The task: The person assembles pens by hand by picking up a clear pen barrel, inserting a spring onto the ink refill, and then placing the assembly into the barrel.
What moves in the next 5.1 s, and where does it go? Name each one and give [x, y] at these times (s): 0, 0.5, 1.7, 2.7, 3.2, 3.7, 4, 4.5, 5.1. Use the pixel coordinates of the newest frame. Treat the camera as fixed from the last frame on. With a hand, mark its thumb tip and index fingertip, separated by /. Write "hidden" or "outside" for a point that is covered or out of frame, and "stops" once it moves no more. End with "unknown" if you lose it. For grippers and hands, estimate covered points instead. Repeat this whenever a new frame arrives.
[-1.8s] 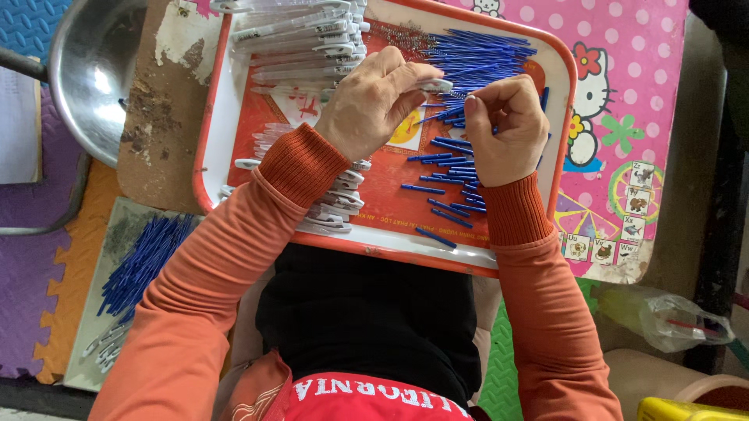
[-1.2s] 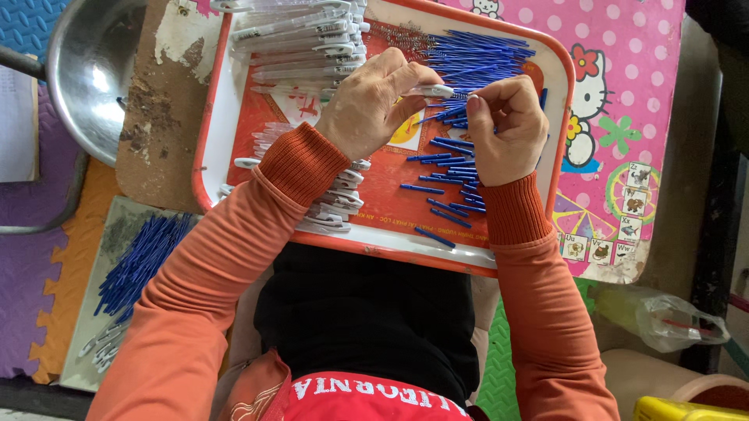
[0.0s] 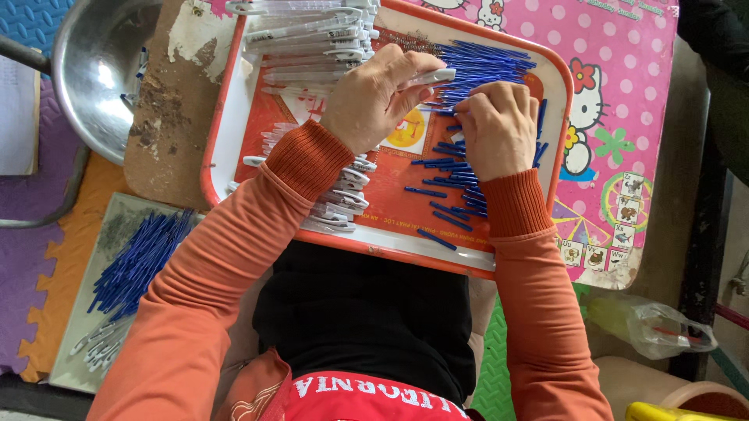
clear pen barrel with white clip: [424, 80] [419, 86] [422, 101] [432, 105] [434, 109] [437, 101] [435, 104] [437, 103] [444, 102]
short blue pen plunger: hidden hidden hidden hidden [460, 112] [474, 99] [469, 103] [468, 101] hidden
left hand: [429, 86]/[437, 65] [420, 91]/[429, 77] [435, 103]/[441, 92] [432, 107]/[445, 97] [433, 112]/[446, 103] [440, 107]/[447, 103] [438, 108]/[447, 100] [440, 112]/[444, 94] [443, 113]/[449, 94]
right hand: [460, 106]/[465, 110] [488, 92]/[484, 102] [461, 109]/[460, 112] [474, 108]/[466, 105] [467, 111]/[463, 107] [500, 98]/[491, 97] [489, 100]/[482, 100] [488, 96]/[481, 100] [481, 96]/[477, 97]

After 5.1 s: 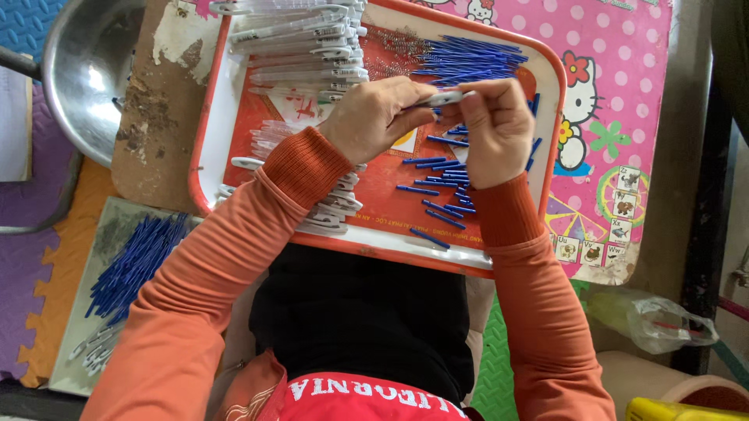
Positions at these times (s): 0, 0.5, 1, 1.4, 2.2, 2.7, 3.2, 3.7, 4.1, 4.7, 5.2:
clear pen barrel with white clip: [433, 101] [453, 91] [450, 90] [50, 35] hidden hidden hidden hidden hidden hidden hidden
clear pen barrel with white clip: hidden hidden hidden hidden hidden hidden [405, 97] [419, 96] [416, 103] [417, 105] [421, 108]
small metal spring: hidden hidden hidden hidden hidden hidden [434, 111] [448, 105] [461, 100] [455, 102] hidden
left hand: [432, 111]/[438, 92] [422, 100]/[435, 84] [416, 92]/[429, 84] [57, 72]/[56, 35] [318, 164]/[315, 155] [341, 147]/[334, 138] [388, 108]/[387, 102] [427, 115]/[420, 95] [422, 116]/[431, 94] [417, 112]/[435, 85] [417, 122]/[435, 79]
right hand: [470, 94]/[466, 94] [510, 85]/[504, 88] [511, 84]/[504, 85] [487, 88]/[484, 90] [469, 101]/[469, 101] [464, 105]/[464, 106] [446, 114]/[447, 114] [455, 107]/[455, 116] [483, 97]/[479, 108] [476, 98]/[474, 108] [463, 103]/[462, 112]

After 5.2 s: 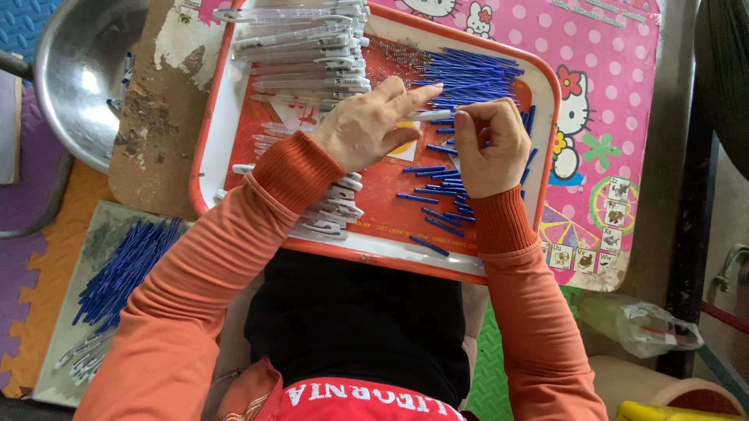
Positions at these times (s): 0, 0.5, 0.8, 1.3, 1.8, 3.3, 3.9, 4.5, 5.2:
clear pen barrel with white clip: [421, 116] [417, 87] [414, 89] [411, 88] [409, 100] [422, 114] [427, 108] [427, 116] [441, 103]
left hand: [417, 130]/[435, 88] [403, 97]/[415, 85] [397, 98]/[412, 84] [399, 98]/[409, 87] [403, 100]/[409, 93] [416, 114]/[423, 105] [416, 112]/[429, 103] [419, 115]/[430, 108] [419, 111]/[433, 99]
right hand: [463, 112]/[462, 121] [478, 102]/[475, 84] [468, 104]/[469, 107] [484, 95]/[481, 102] [497, 119]/[477, 105] [466, 111]/[463, 113] [490, 104]/[494, 104] [463, 108]/[464, 116] [495, 100]/[491, 98]

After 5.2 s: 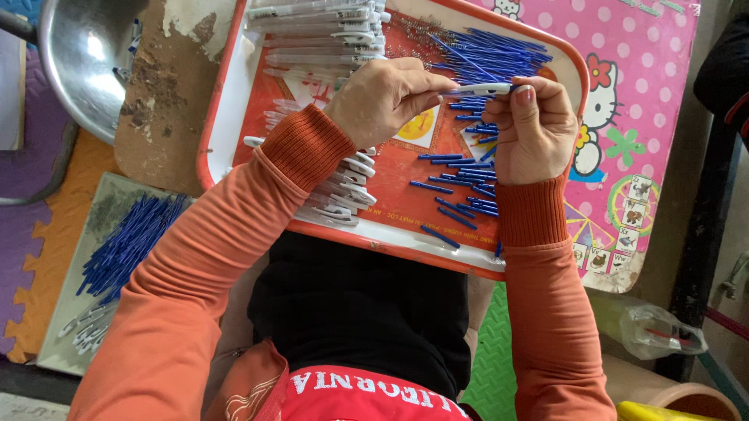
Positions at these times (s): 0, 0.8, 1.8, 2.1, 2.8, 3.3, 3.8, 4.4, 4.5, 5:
clear pen barrel with white clip: [466, 90] [290, 18] hidden hidden hidden hidden hidden hidden hidden hidden
clear pen barrel with white clip: hidden hidden hidden hidden hidden [366, 117] [430, 110] [454, 102] [449, 96] [430, 62]
small metal spring: hidden hidden hidden hidden [434, 121] [437, 120] [455, 114] hidden hidden hidden
left hand: [443, 97]/[458, 86] [370, 51]/[402, 45] [329, 120]/[327, 115] [388, 153]/[371, 135] [395, 119]/[388, 105] [365, 124]/[364, 107] [420, 107]/[423, 103] [448, 101]/[452, 96] [443, 97]/[453, 92] [431, 70]/[433, 54]
right hand: [524, 89]/[520, 88] [539, 86]/[535, 97] [460, 122]/[465, 122] [450, 132]/[452, 130] [446, 126]/[449, 128] [448, 123]/[454, 127] [469, 119]/[469, 120] [480, 105]/[481, 98] [486, 104]/[483, 88] [480, 96]/[485, 97]

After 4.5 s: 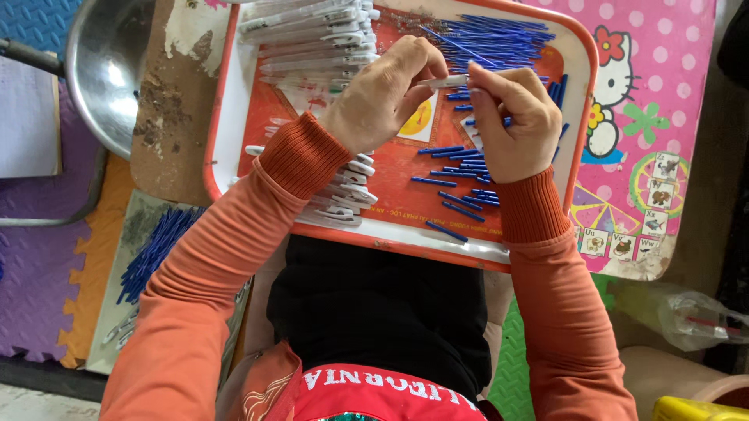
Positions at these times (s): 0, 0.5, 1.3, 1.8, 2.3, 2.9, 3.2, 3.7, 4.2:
clear pen barrel with white clip: [438, 83] [410, 50] [419, 76] [420, 89] [420, 68] [424, 88] [426, 93] [430, 92] [438, 86]
short blue pen plunger: hidden hidden [434, 150] [434, 150] [432, 149] [490, 94] [480, 92] [466, 90] hidden
thin blue ink refill: hidden hidden [467, 71] [448, 78] hidden hidden hidden hidden hidden
left hand: [432, 85]/[440, 78] [412, 58]/[413, 42] [419, 78]/[426, 69] [423, 95]/[435, 79] [416, 72]/[423, 61] [419, 92]/[432, 83] [424, 93]/[433, 87] [428, 95]/[438, 90] [430, 93]/[442, 78]
right hand: [478, 88]/[472, 72] [477, 81]/[482, 81] [488, 72]/[478, 74] [470, 89]/[447, 83] [422, 148]/[425, 143] [482, 87]/[486, 77] [472, 89]/[491, 77] [485, 77]/[490, 86] [481, 73]/[482, 83]

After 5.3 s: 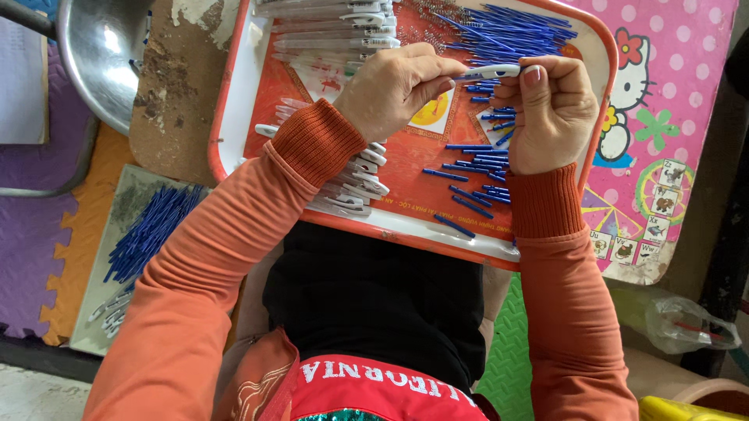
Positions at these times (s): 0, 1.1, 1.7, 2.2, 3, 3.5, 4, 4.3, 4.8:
left hand: [452, 80]/[468, 66] [118, 30]/[117, 2] [362, 145]/[358, 137] [362, 158]/[352, 144] [419, 70]/[429, 61] [426, 81]/[434, 72] [424, 86]/[434, 76] [428, 78]/[436, 65] [424, 76]/[434, 67]
right hand: [534, 66]/[527, 68] [498, 86]/[499, 90] [505, 84]/[507, 90] [478, 83]/[475, 72] [488, 93]/[485, 91] [481, 96]/[473, 96] [476, 92]/[467, 86] [509, 78]/[502, 71] [510, 73]/[512, 83]

